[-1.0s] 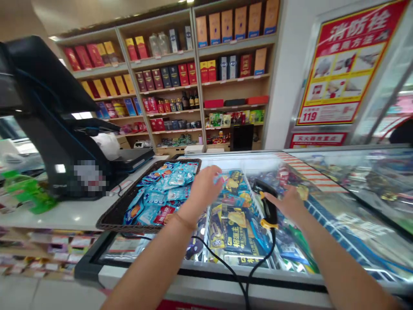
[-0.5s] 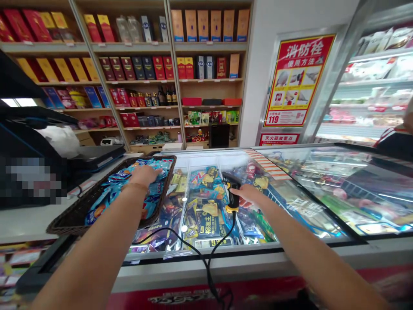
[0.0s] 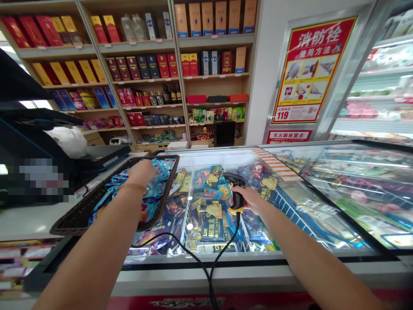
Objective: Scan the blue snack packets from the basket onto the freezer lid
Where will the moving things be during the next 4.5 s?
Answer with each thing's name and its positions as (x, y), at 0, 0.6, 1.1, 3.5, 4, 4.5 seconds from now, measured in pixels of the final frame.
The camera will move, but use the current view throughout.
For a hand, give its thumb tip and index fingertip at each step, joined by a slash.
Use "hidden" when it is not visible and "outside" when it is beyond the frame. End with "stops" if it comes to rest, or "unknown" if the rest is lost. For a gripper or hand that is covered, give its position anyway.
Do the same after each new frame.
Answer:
black and yellow barcode scanner: (236, 189) (245, 190) (238, 191) (258, 173) (241, 184) (241, 185)
right hand: (232, 190)/(232, 194) (236, 185)/(236, 186) (228, 192)/(232, 195) (252, 167)/(254, 169) (233, 181)/(238, 181) (234, 181)/(238, 181)

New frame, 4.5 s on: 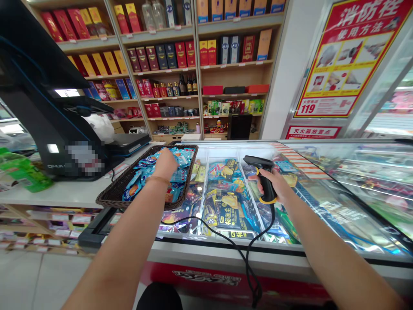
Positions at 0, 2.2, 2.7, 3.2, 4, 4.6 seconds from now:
black and yellow barcode scanner: (264, 176) (339, 166) (338, 173) (283, 169) (265, 175) (268, 175)
blue snack packet: hidden (283, 160) (294, 164) hidden hidden (284, 165)
blue snack packet: hidden hidden hidden hidden (186, 156) (234, 173)
right hand: (257, 170)/(260, 172) (322, 161)/(325, 166) (322, 165)/(325, 169) (273, 163)/(271, 166) (257, 170)/(254, 172) (260, 169)/(258, 171)

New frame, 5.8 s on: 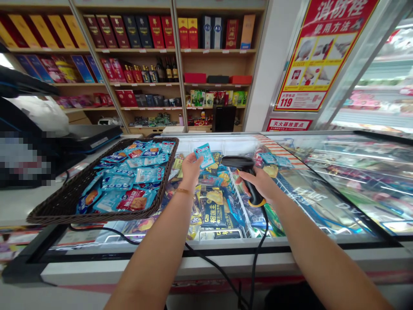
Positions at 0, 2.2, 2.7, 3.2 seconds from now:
black and yellow barcode scanner: (247, 176) (284, 164) (243, 171) (246, 172)
blue snack packet: (205, 156) hidden (293, 165) (293, 165)
left hand: (205, 156)/(201, 155) (226, 151)/(223, 148) unknown
right hand: (238, 172)/(238, 175) (272, 158)/(272, 161) (234, 165)/(233, 168) (237, 167)/(237, 168)

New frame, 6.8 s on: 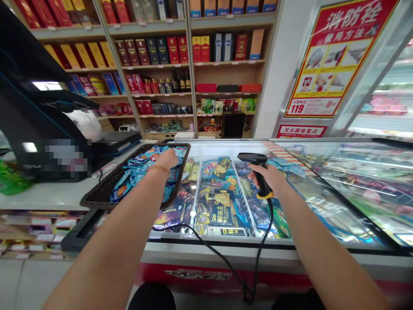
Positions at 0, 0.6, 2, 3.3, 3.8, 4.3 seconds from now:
black and yellow barcode scanner: (259, 171) (261, 174) (253, 181) (302, 166) (274, 172) (266, 176)
blue snack packet: hidden (177, 146) (215, 161) (277, 162) hidden hidden
right hand: (249, 167)/(250, 170) (252, 169)/(252, 170) (243, 179)/(248, 184) (291, 158)/(295, 164) (266, 166)/(265, 169) (258, 171)/(257, 172)

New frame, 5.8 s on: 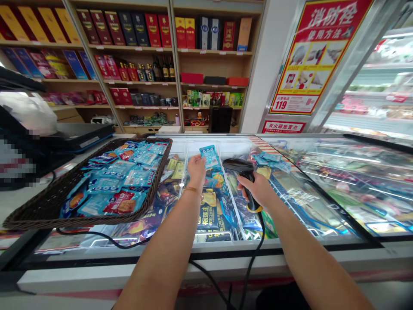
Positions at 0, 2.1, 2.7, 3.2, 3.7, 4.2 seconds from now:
blue snack packet: (209, 157) (272, 160) stops
blue snack packet: hidden hidden (129, 156) (165, 136) (206, 161) (207, 161)
left hand: (206, 158)/(203, 156) (177, 151)/(180, 152) (154, 159)/(139, 155) (171, 141)/(164, 130) (204, 162)/(202, 160) (206, 161)/(204, 158)
right hand: (236, 177)/(242, 184) (237, 170)/(238, 173) (237, 174)/(237, 176) (236, 175)/(237, 175) (233, 178)/(237, 183) (231, 181)/(237, 186)

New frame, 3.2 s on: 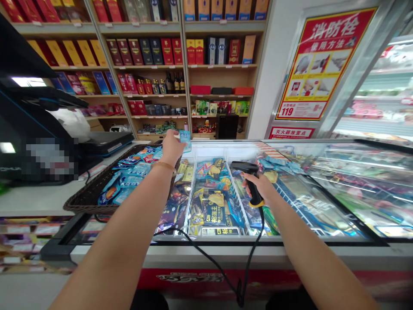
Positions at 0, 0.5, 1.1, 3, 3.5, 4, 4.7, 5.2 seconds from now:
black and yellow barcode scanner: (250, 179) (248, 180) (247, 182) (264, 169) (259, 171) (256, 173) (253, 178) (253, 178)
blue snack packet: (183, 140) (215, 162) (216, 162) (313, 183) stops
blue snack packet: hidden hidden hidden hidden (170, 153) (198, 136) (220, 163) (219, 161)
left hand: (185, 145)/(180, 136) (213, 164)/(211, 163) (214, 163)/(213, 161) unknown
right hand: (242, 174)/(243, 175) (239, 177)/(243, 182) (238, 180)/(243, 184) (256, 164)/(257, 168) (251, 166)/(251, 169) (248, 169)/(248, 171) (244, 174)/(246, 178) (245, 175)/(248, 180)

